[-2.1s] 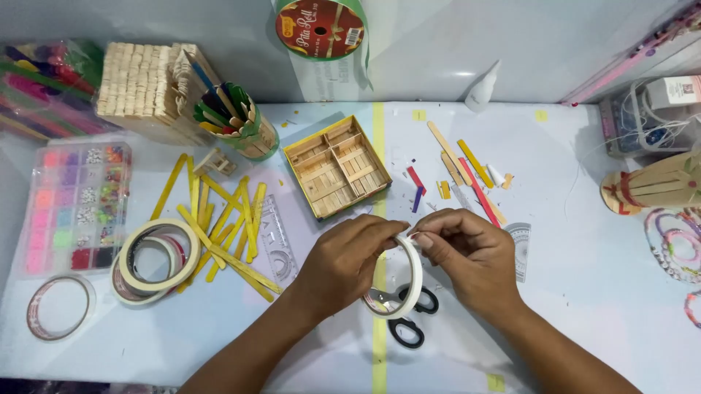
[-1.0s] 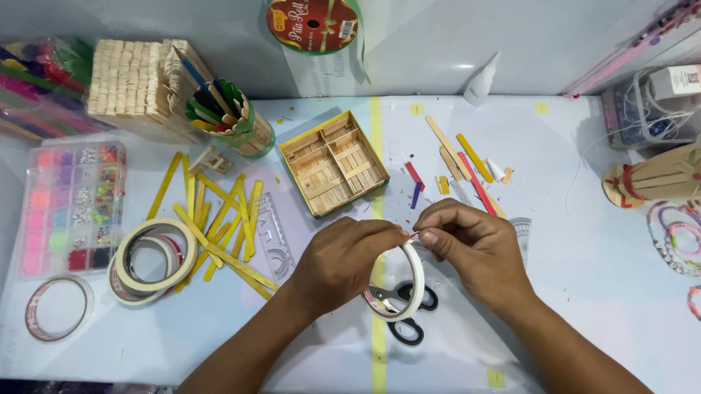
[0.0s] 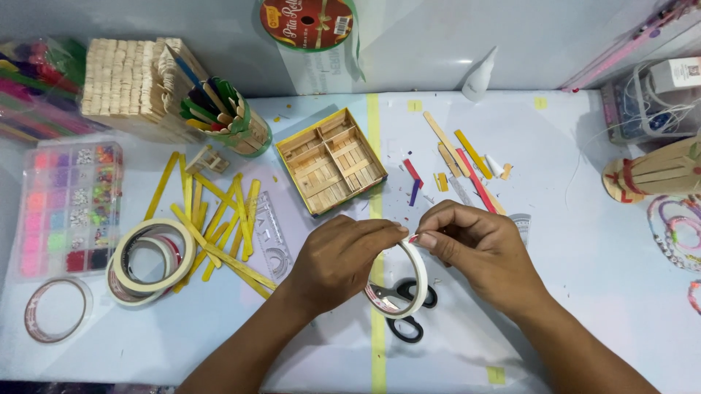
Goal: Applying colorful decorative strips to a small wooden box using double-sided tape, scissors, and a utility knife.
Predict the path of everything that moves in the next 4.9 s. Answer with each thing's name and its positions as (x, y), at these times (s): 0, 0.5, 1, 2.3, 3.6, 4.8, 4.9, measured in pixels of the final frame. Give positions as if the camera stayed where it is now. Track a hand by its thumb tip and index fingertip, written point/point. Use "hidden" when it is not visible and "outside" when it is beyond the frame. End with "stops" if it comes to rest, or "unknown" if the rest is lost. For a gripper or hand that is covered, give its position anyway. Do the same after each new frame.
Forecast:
white double-sided tape roll: (396, 278) (396, 279) (397, 282) (420, 222) (421, 219) (421, 220) (418, 212)
small red strip piece: (414, 238) (412, 237) (411, 240) (381, 224) hidden (382, 224) (379, 222)
left hand: (386, 236)/(409, 228) (388, 235)/(409, 228) (391, 239)/(411, 234) (377, 224)/(375, 224) (382, 228)/(376, 214) (379, 228)/(379, 229) (378, 225)/(377, 229)
right hand: (421, 237)/(419, 240) (420, 236)/(416, 237) (421, 240)/(423, 236) (401, 251)/(403, 229) (402, 248)/(403, 227) stops

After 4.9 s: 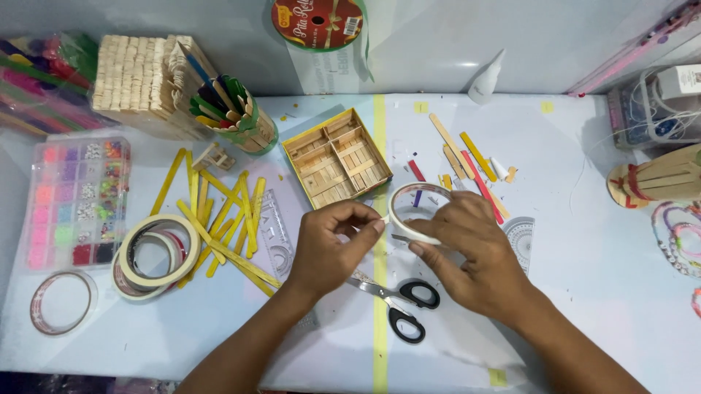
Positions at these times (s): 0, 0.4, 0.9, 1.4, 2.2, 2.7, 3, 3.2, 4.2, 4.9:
white double-sided tape roll: (423, 212) (412, 204) (419, 204) (418, 201) (411, 201) (416, 200) (411, 199) (413, 199) (395, 187) (443, 153)
black-handled scissors: (390, 295) (390, 295) (390, 295) (390, 295) (432, 325) (439, 306) (431, 294) (430, 285) (448, 256) (487, 244)
left hand: (382, 224)/(382, 228) (375, 217)/(378, 221) (391, 222)/(394, 225) (392, 220)/(394, 222) (384, 216)/(395, 213) (389, 217)/(399, 211) (386, 215)/(395, 212) (388, 217)/(395, 214) (388, 223)/(390, 227) (432, 187)/(423, 192)
right hand: (411, 247)/(406, 225) (425, 228)/(409, 213) (441, 209)/(439, 178) (429, 254)/(431, 234) (464, 356)/(439, 330) (451, 350)/(438, 306) (446, 325)/(431, 295) (442, 316)/(430, 287) (463, 306)/(451, 265) (499, 276)/(470, 238)

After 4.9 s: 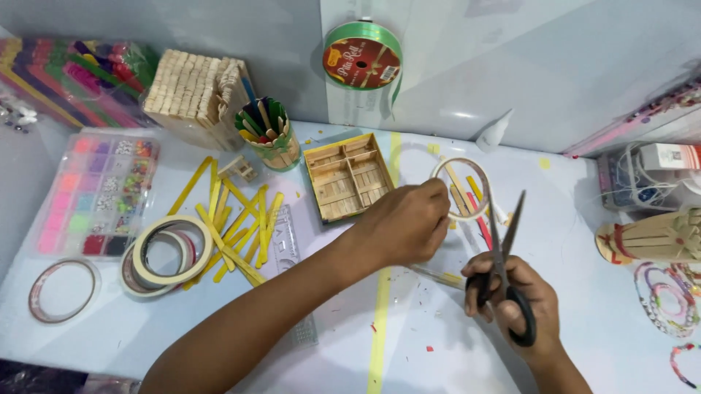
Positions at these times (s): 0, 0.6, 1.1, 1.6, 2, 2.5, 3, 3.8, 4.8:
white double-sided tape roll: (460, 188) (443, 173) stops
black-handled scissors: (501, 269) (472, 264) (441, 272) (439, 261) (443, 259) (439, 260) (438, 261) (437, 262) (436, 269)
small red strip piece: hidden hidden (425, 212) (432, 230) (431, 232) (433, 230) (430, 230) (428, 233) (422, 245)
left hand: (446, 218)/(436, 221) (435, 180)/(430, 183) (418, 213)/(421, 216) (429, 234)/(426, 238) (428, 237)/(425, 243) (433, 236)/(429, 244) (431, 237)/(426, 243) (426, 236)/(421, 242) (421, 248)/(418, 249)
right hand: (505, 303)/(477, 268) (461, 294)/(449, 265) (427, 303)/(420, 268) (426, 295)/(420, 258) (433, 297)/(422, 257) (426, 294)/(422, 255) (421, 297)/(421, 254) (425, 302)/(419, 262) (437, 315)/(424, 269)

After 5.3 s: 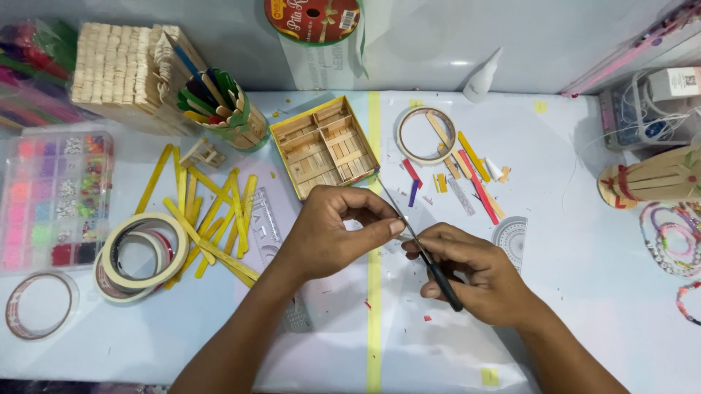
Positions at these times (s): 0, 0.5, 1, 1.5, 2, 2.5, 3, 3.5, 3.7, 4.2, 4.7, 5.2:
black-handled scissors: (419, 245) (428, 230) (403, 223) (379, 248) (379, 241) (358, 247) stops
small red strip piece: (402, 222) (399, 217) (341, 171) (342, 205) (354, 205) (342, 220) (336, 213) (324, 210) (323, 214) (319, 215) (323, 217) (328, 215)
left hand: (403, 226)/(396, 227) (401, 214)/(389, 217) (337, 175)/(341, 155) (335, 209)/(352, 179) (351, 208)/(363, 178) (337, 226)/(357, 186) (331, 219)/(349, 183) (318, 217)/(334, 180) (315, 219)/(333, 183) (311, 222)/(331, 183) (318, 221)/(334, 189) (322, 217)/(338, 184)
right hand: (422, 292)/(411, 241) (415, 270)/(421, 222) (401, 257)/(429, 215) (364, 285)/(391, 239) (376, 286)/(380, 254) (357, 242)/(351, 226) (377, 218)/(369, 215) (449, 184)/(448, 179) (461, 187)/(460, 180) (463, 194)/(462, 193) (473, 192)/(467, 184) (469, 185)/(465, 181)

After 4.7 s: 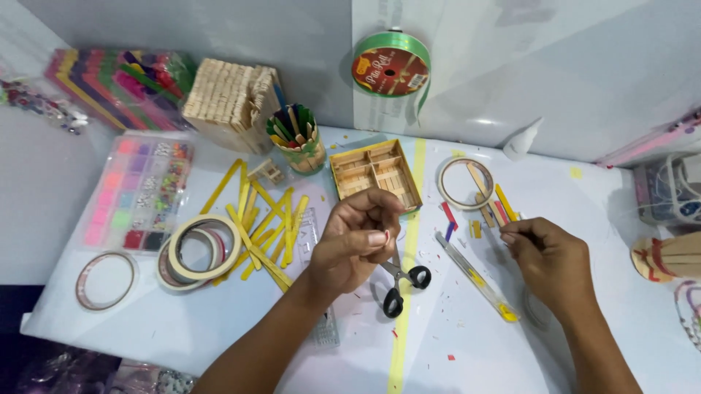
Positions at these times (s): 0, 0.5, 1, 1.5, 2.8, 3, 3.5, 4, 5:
small red strip piece: (387, 236) (389, 236) (402, 242) (396, 243) (309, 252) (313, 252) (323, 257) stops
left hand: (382, 239)/(400, 214) (385, 236)/(401, 211) (398, 244)/(413, 211) (392, 247)/(410, 208) (302, 260)/(326, 213) (306, 257)/(323, 219) (315, 260)/(336, 224) (313, 262)/(333, 227) (315, 264)/(334, 230)
right hand: (510, 240)/(504, 231) (507, 232)/(503, 229) (509, 235)/(507, 229) (505, 234)/(507, 234) (509, 231)/(504, 223) (503, 231)/(507, 239) (508, 236)/(513, 247) (525, 238)/(516, 232) (513, 233)/(509, 227)

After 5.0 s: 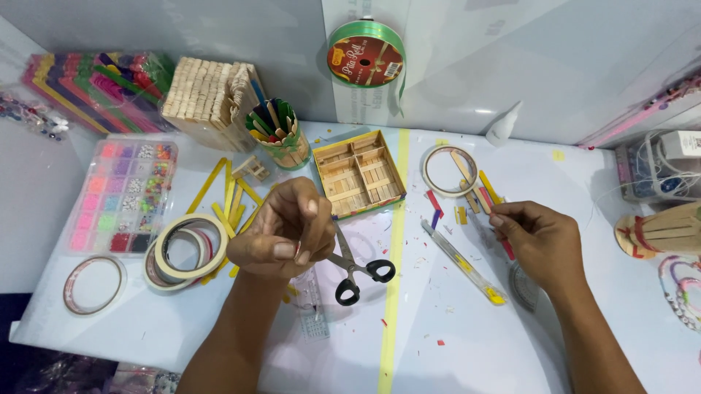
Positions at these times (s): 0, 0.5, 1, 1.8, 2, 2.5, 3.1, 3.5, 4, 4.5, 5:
black-handled scissors: (349, 264) (349, 264) (349, 264) (349, 264) (349, 264) (372, 263) (385, 272) (465, 236) (483, 231) (510, 223) (509, 226)
small red strip piece: (298, 248) (301, 250) (305, 249) (319, 248) (331, 245) (363, 237) (386, 259) (410, 219) (438, 258) (451, 253) (449, 251)
left hand: (291, 253)/(307, 217) (294, 254)/(310, 219) (299, 254)/(315, 219) (313, 256)/(332, 214) (326, 253)/(342, 214) (360, 238)/(372, 198) (387, 264)/(388, 218) (408, 225)/(397, 166) (434, 261)/(447, 210) (448, 261)/(450, 212) (443, 253)/(448, 217)
right hand: (496, 218)/(492, 212) (499, 221)/(491, 214) (512, 213)/(493, 204) (502, 226)/(485, 218) (475, 226)/(462, 234) (383, 300)/(384, 253) (398, 288)/(394, 257) (438, 265)/(449, 248) (440, 263)/(457, 257) (455, 253)/(476, 251) (454, 254)/(474, 248)

